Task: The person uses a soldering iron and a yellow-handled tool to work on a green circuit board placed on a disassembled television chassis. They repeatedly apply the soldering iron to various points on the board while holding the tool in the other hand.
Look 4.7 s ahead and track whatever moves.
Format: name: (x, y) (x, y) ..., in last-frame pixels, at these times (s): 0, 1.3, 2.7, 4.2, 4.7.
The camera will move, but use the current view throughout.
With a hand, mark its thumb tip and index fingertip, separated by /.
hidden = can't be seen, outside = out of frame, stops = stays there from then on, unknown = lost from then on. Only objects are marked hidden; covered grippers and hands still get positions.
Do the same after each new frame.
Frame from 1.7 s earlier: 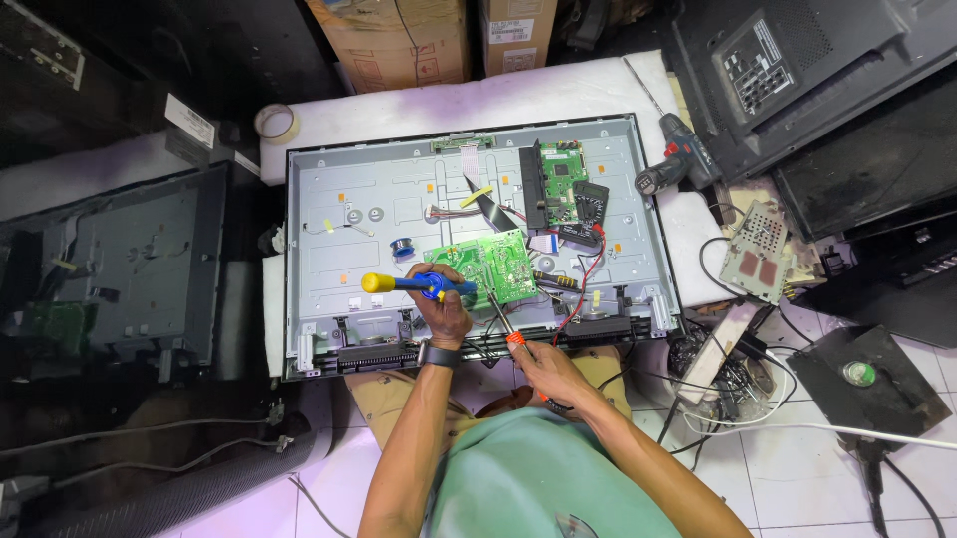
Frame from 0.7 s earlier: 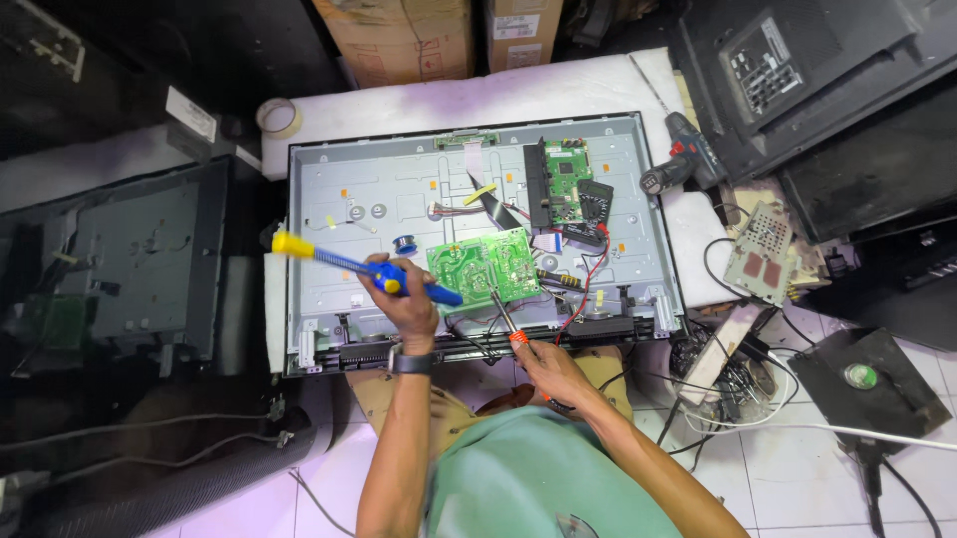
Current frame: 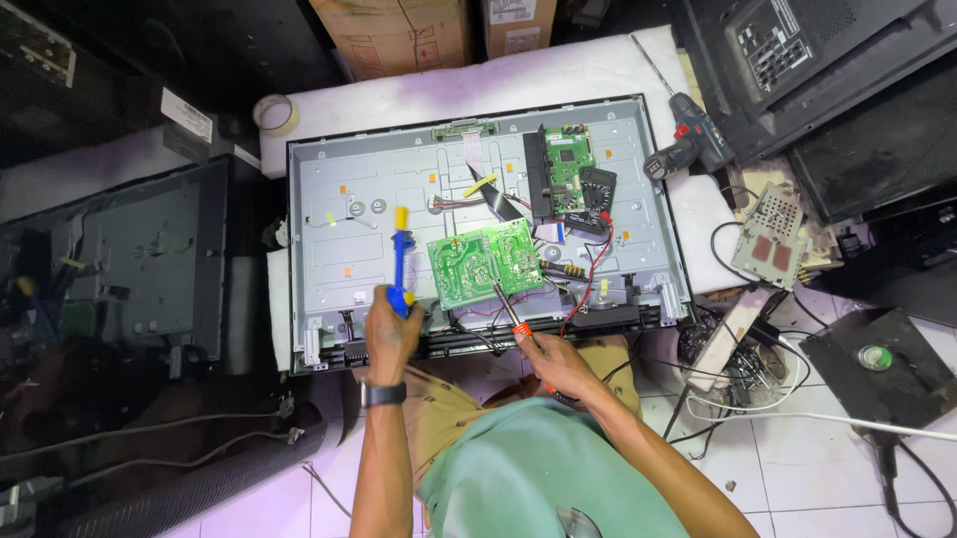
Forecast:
blue and yellow desoldering pump: (399, 284) (444, 272) (444, 274) (401, 276) (419, 308)
left hand: (420, 313)/(401, 299) (463, 281)/(453, 274) (462, 287)/(452, 278) (437, 253)/(428, 266) (441, 318)/(426, 304)

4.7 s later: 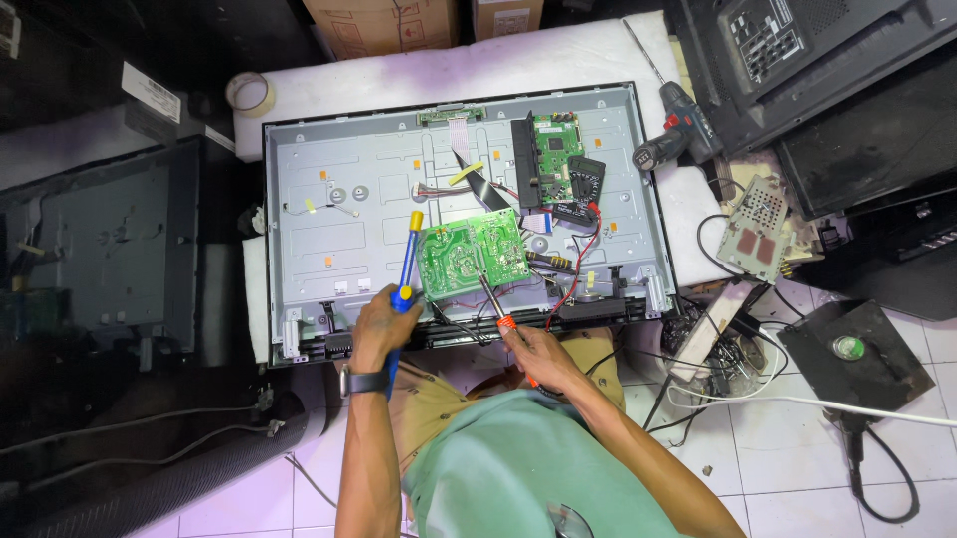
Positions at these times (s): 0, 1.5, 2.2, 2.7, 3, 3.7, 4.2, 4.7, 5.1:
blue and yellow desoldering pump: (402, 300) (421, 287) (408, 374) (446, 386) (459, 389) (436, 386) (376, 314) (390, 268) (408, 268)
orange-handled soldering iron: (508, 327) (508, 328) (512, 327) (537, 299) (524, 309) (512, 324) (499, 332) stops
left hand: (425, 310)/(409, 296) (443, 298)/(434, 287) (460, 387)/(420, 383) (455, 390)/(450, 382) (485, 395)/(491, 369) (451, 405)/(448, 380) (394, 329)/(391, 306) (428, 268)/(397, 247) (440, 270)/(411, 246)
right hand: (505, 329)/(507, 354) (506, 329)/(508, 354) (508, 327)/(513, 355) (537, 300)/(515, 300) (530, 311)/(510, 316) (516, 321)/(504, 343) (499, 332)/(496, 356) (493, 333)/(501, 362) (494, 333)/(503, 360)

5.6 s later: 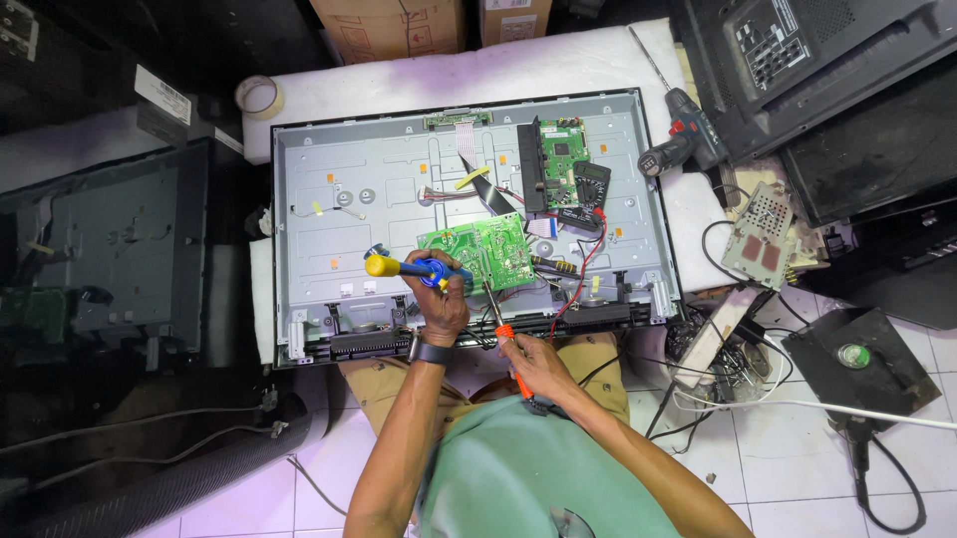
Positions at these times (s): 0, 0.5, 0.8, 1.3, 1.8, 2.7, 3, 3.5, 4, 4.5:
blue and yellow desoldering pump: (422, 271) (424, 272) (426, 272) (427, 273) (419, 266) (423, 257) (415, 253) (423, 253) (471, 288) (445, 354)
orange-handled soldering iron: (505, 335) (508, 334) (507, 334) (507, 333) (508, 334) (508, 332) (509, 333) (508, 334) (538, 342) (554, 334)
left hand: (459, 276)/(432, 250) (463, 278)/(435, 253) (465, 278)/(438, 254) (466, 280)/(437, 254) (452, 272)/(425, 246) (455, 263)/(429, 238) (446, 258)/(422, 235) (455, 260)/(430, 236) (506, 289)/(476, 266) (463, 371)/(440, 338)
right hand: (502, 337)/(511, 364) (500, 334)/(509, 363) (500, 337)/(511, 364) (500, 336)/(506, 362) (503, 336)/(505, 360) (503, 335)/(503, 358) (505, 336)/(507, 360) (503, 336)/(504, 358) (538, 344)/(531, 368) (549, 345)/(541, 345)

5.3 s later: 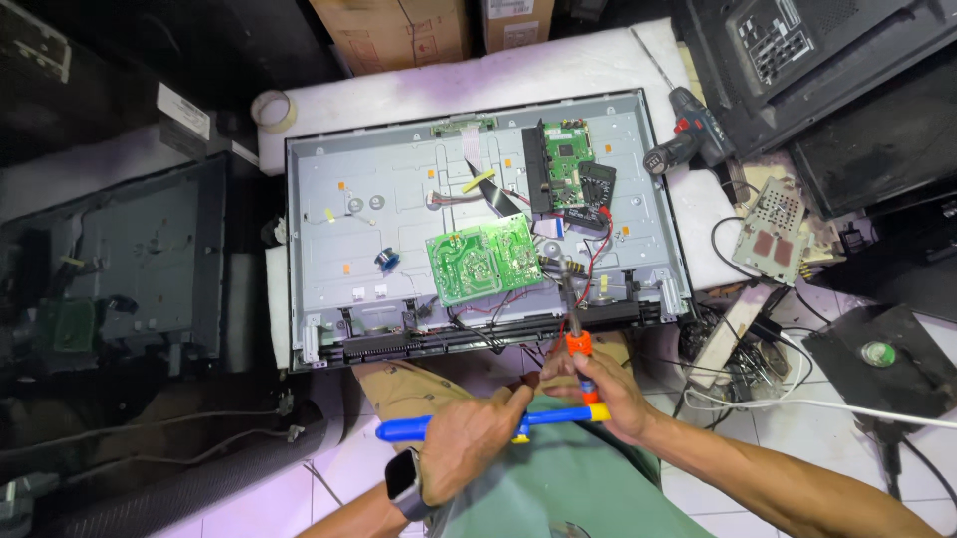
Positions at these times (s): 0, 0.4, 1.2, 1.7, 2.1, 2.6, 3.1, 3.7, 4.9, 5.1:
blue and yellow desoldering pump: (490, 423) (494, 438) (474, 379) (437, 344) (438, 303) (447, 292) (443, 281) (444, 263) stops
orange-handled soldering iron: (580, 347) (560, 357) (605, 274) (578, 306) (552, 289) (508, 258) (530, 253) (522, 312) stops
left hand: (497, 406)/(510, 405) (530, 413)/(543, 398) (486, 389)/(480, 369) (438, 356)/(442, 338) (468, 309)/(461, 297) (475, 293)/(463, 288) (476, 278)/(463, 276) (465, 264)/(456, 260) stops
right hand: (573, 357)/(558, 372) (552, 378)/(532, 389) (589, 283)/(575, 299) (555, 317)/(556, 330) (519, 317)/(542, 311) (484, 292)/(495, 281) (503, 273)/(519, 275) (523, 318)/(523, 340) (518, 316)/(514, 338) (520, 315)/(515, 338)

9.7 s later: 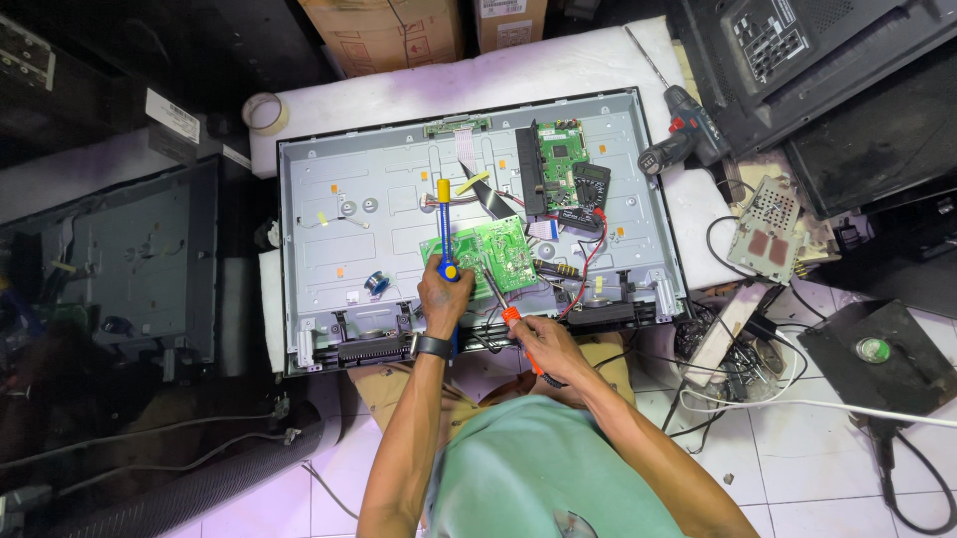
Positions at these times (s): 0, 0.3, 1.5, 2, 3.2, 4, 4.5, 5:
right hand: (515, 324)/(513, 339) (516, 324)/(517, 341) (516, 328)/(514, 345) (510, 327)/(509, 347) (506, 326)/(501, 347) (504, 328)/(504, 349) (513, 329)/(517, 340) (531, 319)/(537, 318)

